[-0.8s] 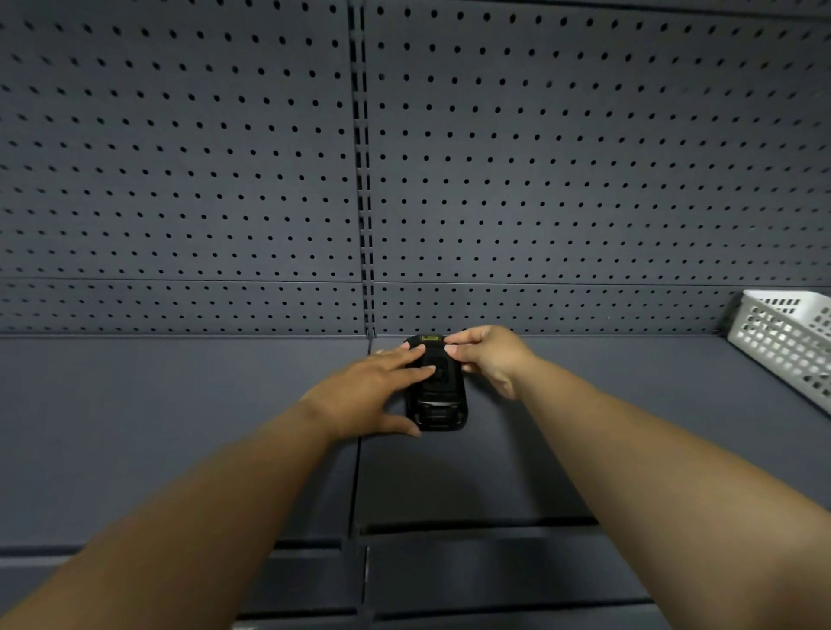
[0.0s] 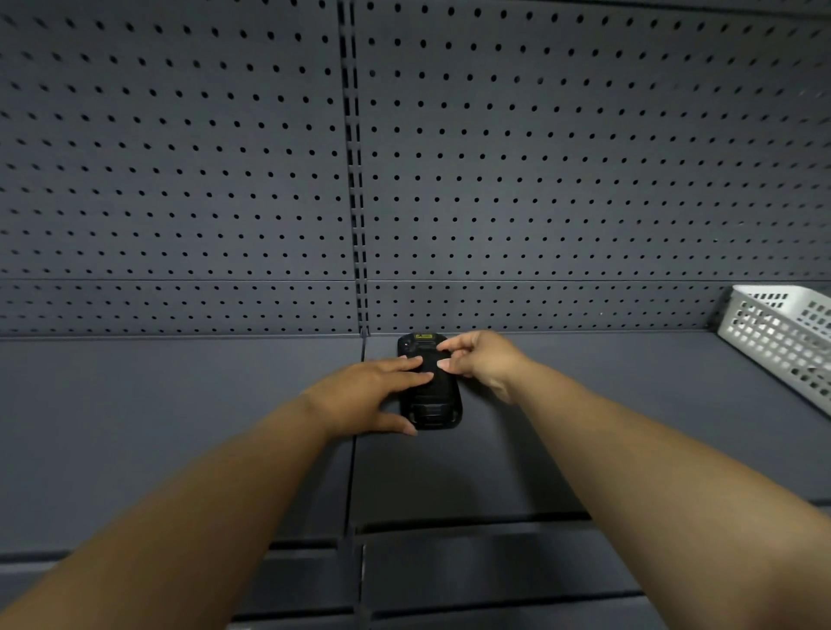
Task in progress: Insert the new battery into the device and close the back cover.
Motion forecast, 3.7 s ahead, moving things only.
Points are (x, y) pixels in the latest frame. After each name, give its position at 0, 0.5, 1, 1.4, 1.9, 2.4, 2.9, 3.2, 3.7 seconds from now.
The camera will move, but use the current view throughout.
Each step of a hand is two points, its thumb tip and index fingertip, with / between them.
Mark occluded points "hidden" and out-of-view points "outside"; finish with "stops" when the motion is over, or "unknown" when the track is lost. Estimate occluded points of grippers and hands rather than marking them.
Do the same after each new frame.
left hand: (417, 425)/(436, 364) (417, 427)/(435, 370) (416, 428)/(433, 371) (418, 421)/(426, 367) (423, 393)/(416, 339) (423, 395)/(413, 342) (424, 398)/(407, 350) stops

